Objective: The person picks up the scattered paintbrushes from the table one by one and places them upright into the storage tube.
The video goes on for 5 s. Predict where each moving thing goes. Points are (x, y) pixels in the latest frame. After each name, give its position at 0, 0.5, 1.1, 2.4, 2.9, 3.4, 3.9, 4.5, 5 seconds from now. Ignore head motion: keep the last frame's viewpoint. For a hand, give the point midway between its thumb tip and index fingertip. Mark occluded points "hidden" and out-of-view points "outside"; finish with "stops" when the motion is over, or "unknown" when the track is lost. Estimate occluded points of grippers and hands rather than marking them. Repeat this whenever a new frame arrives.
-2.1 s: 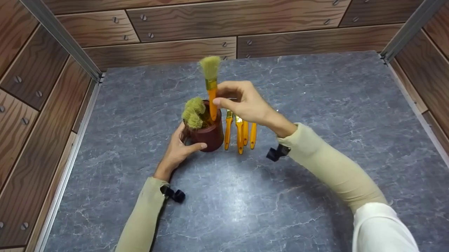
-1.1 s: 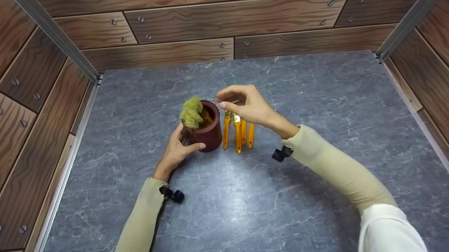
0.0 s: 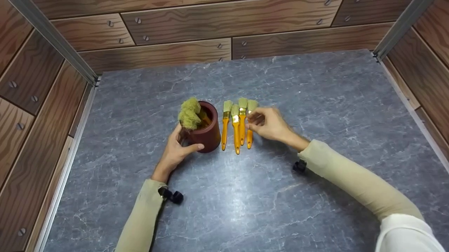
orange-handled paintbrush: (250, 124) (250, 124) (252, 123) (254, 106) (248, 94) (224, 90) (205, 93) (196, 116) hidden
right hand: (253, 127) (255, 131) (258, 131) (262, 120) (254, 109) (232, 103) (215, 106) (206, 114) (213, 113)

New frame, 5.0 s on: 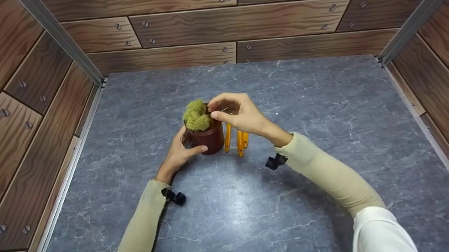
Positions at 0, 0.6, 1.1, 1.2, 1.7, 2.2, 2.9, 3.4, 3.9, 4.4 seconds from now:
orange-handled paintbrush: (246, 136) (246, 136) (246, 136) (246, 136) (245, 126) (246, 125) (246, 122) (247, 121) (248, 107) (230, 101)
right hand: (217, 116) (232, 117) (243, 124) (245, 125) (252, 132) (252, 132) (255, 132) (256, 130) (255, 119) (242, 110)

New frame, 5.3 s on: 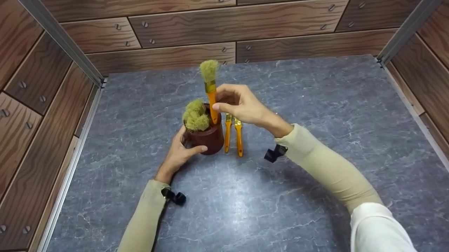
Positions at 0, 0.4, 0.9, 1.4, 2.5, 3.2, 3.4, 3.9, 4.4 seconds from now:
orange-handled paintbrush: (239, 132) (239, 132) (239, 132) (239, 132) (239, 132) (238, 132) (239, 132) (243, 130) (246, 126)
right hand: (218, 108) (213, 108) (216, 109) (225, 108) (243, 129) (244, 137) (245, 137) (249, 135) (252, 131)

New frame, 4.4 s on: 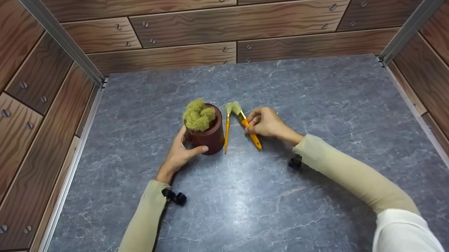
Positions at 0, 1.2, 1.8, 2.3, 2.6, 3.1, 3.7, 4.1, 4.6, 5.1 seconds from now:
orange-handled paintbrush: (247, 126) (237, 89) (220, 83) (211, 86) (209, 87) hidden hidden hidden hidden hidden
right hand: (253, 131) (243, 100) (226, 95) (217, 95) (215, 96) (214, 97) (218, 100) (225, 109) (229, 123) (234, 132)

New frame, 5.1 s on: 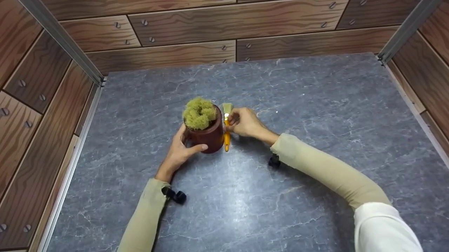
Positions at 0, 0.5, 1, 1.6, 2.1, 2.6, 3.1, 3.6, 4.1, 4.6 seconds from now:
orange-handled paintbrush: (227, 127) (229, 127) (235, 126) (237, 124) (238, 109) (238, 99) (229, 96) (217, 94) (209, 98) (208, 114)
right hand: (233, 130) (235, 132) (243, 130) (244, 129) (245, 117) (244, 111) (235, 109) (223, 107) (215, 109) (216, 111)

